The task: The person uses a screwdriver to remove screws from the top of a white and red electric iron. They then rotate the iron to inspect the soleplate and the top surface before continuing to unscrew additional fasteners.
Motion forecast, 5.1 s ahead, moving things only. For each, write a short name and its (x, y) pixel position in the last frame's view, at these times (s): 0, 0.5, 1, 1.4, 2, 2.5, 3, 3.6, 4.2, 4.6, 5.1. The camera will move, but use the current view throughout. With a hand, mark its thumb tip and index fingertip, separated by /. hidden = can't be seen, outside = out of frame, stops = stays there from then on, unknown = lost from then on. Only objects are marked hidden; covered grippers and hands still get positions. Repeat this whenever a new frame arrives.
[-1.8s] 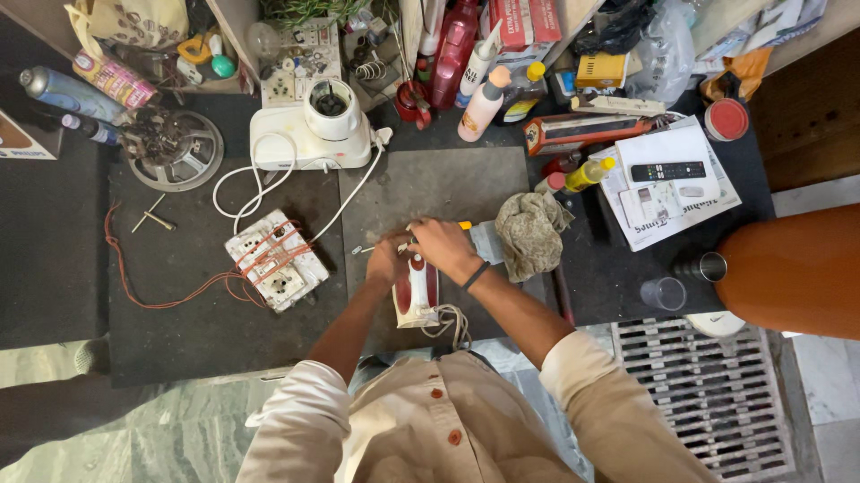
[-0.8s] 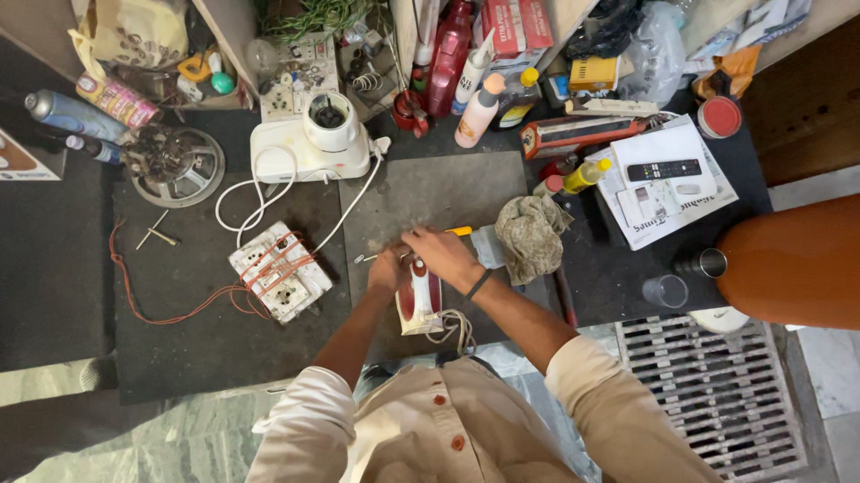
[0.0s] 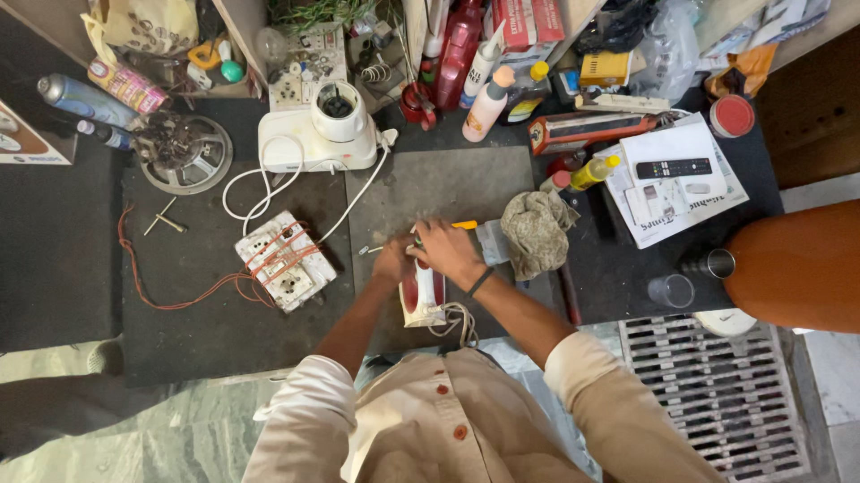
green-handled screwdriver: (417, 240) hidden hidden hidden (425, 245) hidden hidden hidden hidden (429, 246) (443, 232)
left hand: (413, 257)/(419, 242) (413, 256)/(414, 240) (410, 262)/(406, 256) (410, 261)/(407, 258) (422, 259)/(423, 246) (423, 258)/(424, 242) (419, 253)/(421, 239) (419, 253)/(419, 238) (420, 257)/(418, 242) (416, 257)/(411, 268) (416, 256)/(416, 275)
right hand: (414, 251)/(424, 233) (416, 249)/(425, 238) (429, 245)/(423, 240) (419, 252)/(430, 239) (424, 253)/(420, 231) (417, 250)/(426, 241) (417, 251)/(423, 237) (421, 250)/(427, 239) (421, 255)/(422, 238) (417, 256)/(433, 241) (439, 232)/(459, 230)

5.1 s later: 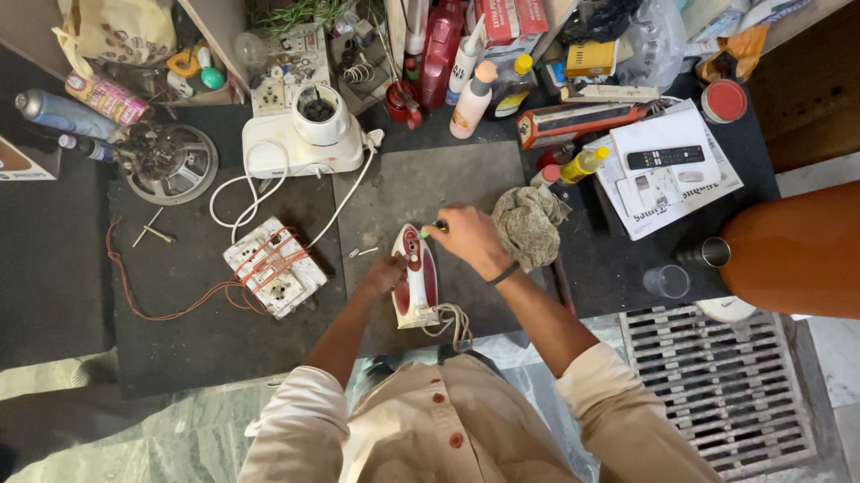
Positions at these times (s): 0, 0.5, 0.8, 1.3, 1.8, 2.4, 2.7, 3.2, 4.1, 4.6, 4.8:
white and red electric iron: (415, 279) (417, 281) (417, 281) (421, 275) (416, 261) (418, 260) (421, 257) (400, 252) (417, 260) (409, 254) (418, 249)
green-handled screwdriver: (430, 229) (456, 228) (465, 233) (468, 232) (464, 224) (453, 234) (455, 234) (465, 235) (451, 240) (451, 249) (457, 249)
left hand: (408, 253)/(409, 271) (409, 253)/(412, 242) (413, 251)/(416, 243) (422, 255)/(418, 271) (427, 268)/(418, 262) (431, 264)/(422, 260) (423, 259)/(419, 256) (358, 243)/(376, 242) (412, 274)/(421, 273) (396, 263)/(399, 247) (407, 254)/(403, 239)
right hand: (425, 230)/(446, 226) (469, 222)/(482, 222) (484, 229)/(488, 230) (485, 217)/(482, 218) (449, 225)/(454, 219) (440, 232)/(445, 243) (443, 233)/(450, 245) (451, 234)/(461, 247) (430, 249)/(439, 256) (433, 256)/(442, 258) (447, 242)/(444, 241)

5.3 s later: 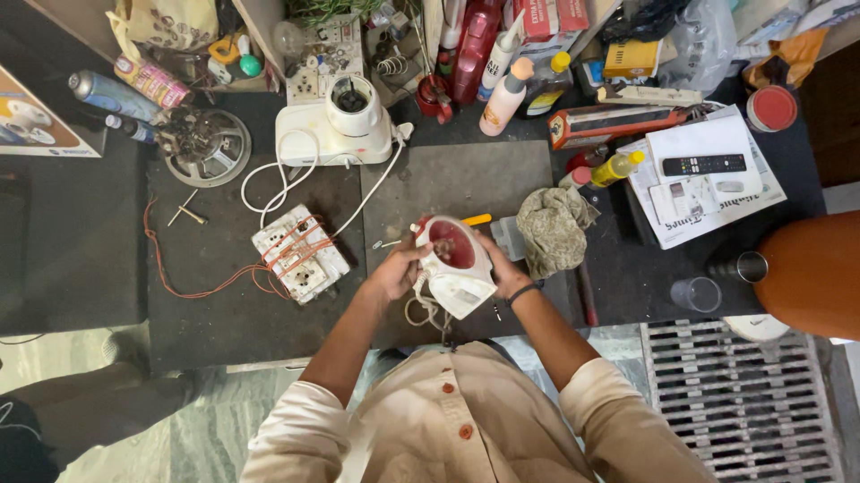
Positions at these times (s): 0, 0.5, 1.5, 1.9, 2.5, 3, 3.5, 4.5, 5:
white and red electric iron: (454, 263) (441, 275) (436, 256) (432, 257) (412, 254) (397, 253) (398, 256) stops
green-handled screwdriver: (492, 295) (483, 267) (479, 242) (466, 222) (439, 217) (440, 240) (438, 260) stops
left hand: (429, 246)/(435, 231) (407, 234)/(417, 247) (404, 232)/(410, 242) (401, 248)/(420, 261) (357, 228)/(375, 232) (381, 238)/(374, 228) (384, 249)/(382, 231) (383, 271)/(374, 232) (382, 268)/(372, 229)
right hand: (477, 233)/(455, 242) (467, 251)/(466, 268) (459, 238)/(460, 235) (446, 217)/(461, 241) (421, 214)/(441, 238) (423, 250)/(429, 231) (422, 289)/(428, 223) stops

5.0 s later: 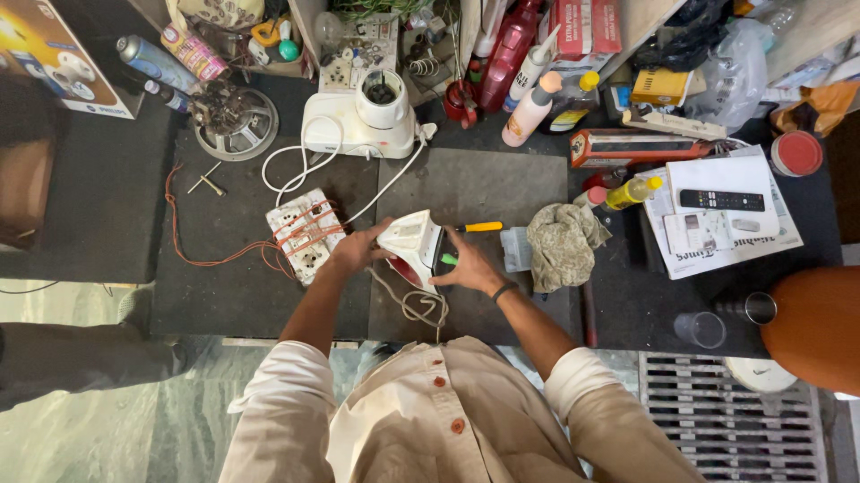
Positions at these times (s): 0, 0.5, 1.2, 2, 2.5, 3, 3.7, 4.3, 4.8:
white and red electric iron: (415, 250) (415, 249) (416, 251) (443, 244) (449, 243) (448, 242) (441, 243) (422, 240) (420, 242)
green-handled screwdriver: (449, 259) (448, 261) (449, 257) (487, 249) (479, 248) (477, 249) (470, 261) (454, 277) (457, 278)
left hand: (393, 257)/(388, 219) (393, 257)/(391, 218) (393, 257)/(392, 218) (422, 244)/(424, 227) (430, 242)/(432, 226) (430, 242)/(430, 227) (427, 249)/(423, 245) (415, 233)/(417, 235) (413, 235)/(412, 232)
right hand: (431, 283)/(448, 223) (429, 286)/(449, 227) (431, 286)/(449, 225) (467, 257)/(470, 249) (458, 251)/(469, 233) (458, 256)/(467, 238) (454, 269)/(475, 235) (440, 284)/(452, 262) (441, 283)/(454, 266)

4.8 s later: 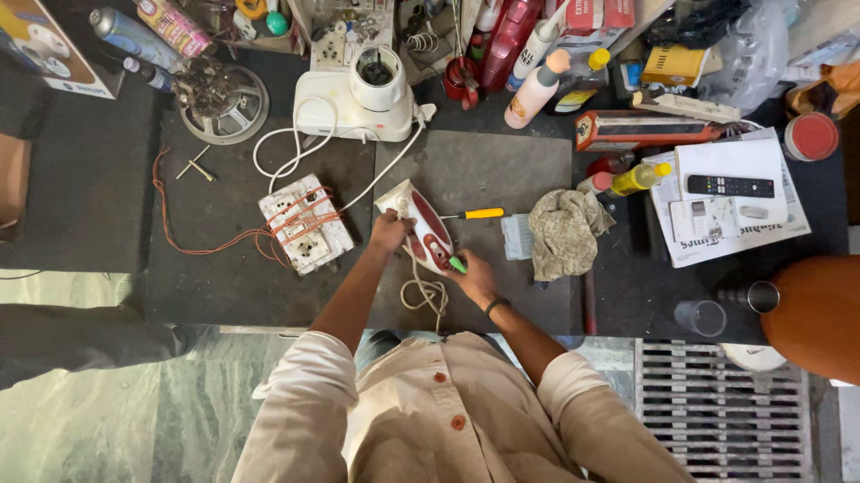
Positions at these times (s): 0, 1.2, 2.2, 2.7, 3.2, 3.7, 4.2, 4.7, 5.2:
white and red electric iron: (421, 228) (420, 231) (426, 223) (425, 236) (447, 226) (453, 236) (452, 237) (444, 233) (435, 238)
green-handled screwdriver: (458, 266) (455, 251) (466, 238) (477, 246) (500, 230) (499, 242) (504, 244) (498, 227) (494, 218)
left hand: (413, 221)/(412, 218) (397, 221)/(412, 227) (381, 208)/(397, 211) (378, 214)/(410, 210) (401, 221)/(419, 211) (418, 240)/(419, 220) (417, 250)/(420, 220) (410, 246)/(419, 208) (407, 256)/(419, 210)
right hand: (442, 271)/(455, 253) (436, 257)/(446, 234) (446, 241)/(444, 221) (453, 251)/(451, 244) (484, 230)/(473, 219) (488, 237)/(471, 226) (491, 241)/(473, 225) (487, 225)/(470, 217) (476, 219)/(468, 203)

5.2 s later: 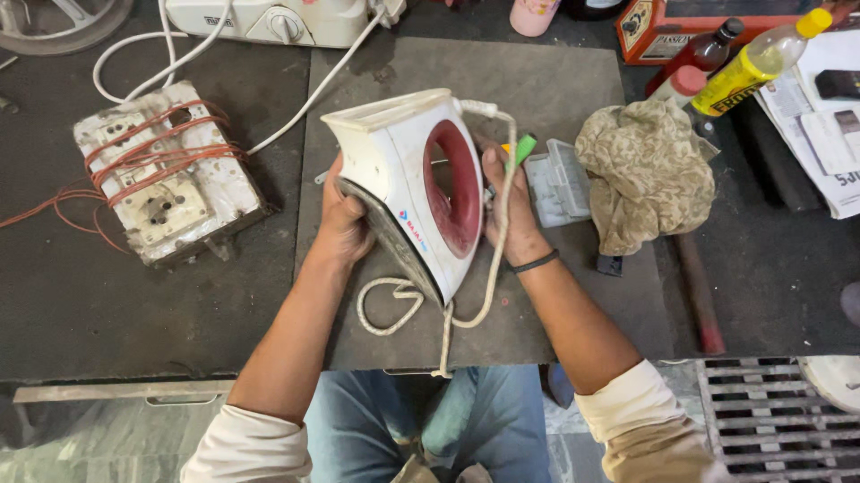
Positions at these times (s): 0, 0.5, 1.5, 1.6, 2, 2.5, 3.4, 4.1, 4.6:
white and red electric iron: (414, 192) (407, 178) (473, 192) (474, 190) (471, 179) (463, 172) (442, 147) (432, 145) (428, 146)
green-handled screwdriver: (523, 149) (558, 145) (540, 242) (539, 238) (536, 200) (534, 188) (539, 159) (538, 158) (537, 149)
left hand: (353, 209)/(377, 135) (362, 198)/(370, 128) (399, 240)/(400, 164) (399, 236)/(402, 159) (408, 192)/(400, 121) (401, 172)/(393, 115) (415, 173)/(419, 130) (391, 146)/(399, 126) (392, 154)/(355, 97)
right hand: (489, 149)/(470, 135) (534, 134)/(520, 116) (512, 252)/(500, 168) (513, 249)/(497, 165) (510, 203)/(489, 151) (504, 186)/(474, 152) (504, 147)/(476, 144) (495, 153)/(480, 131) (494, 147)/(482, 121)

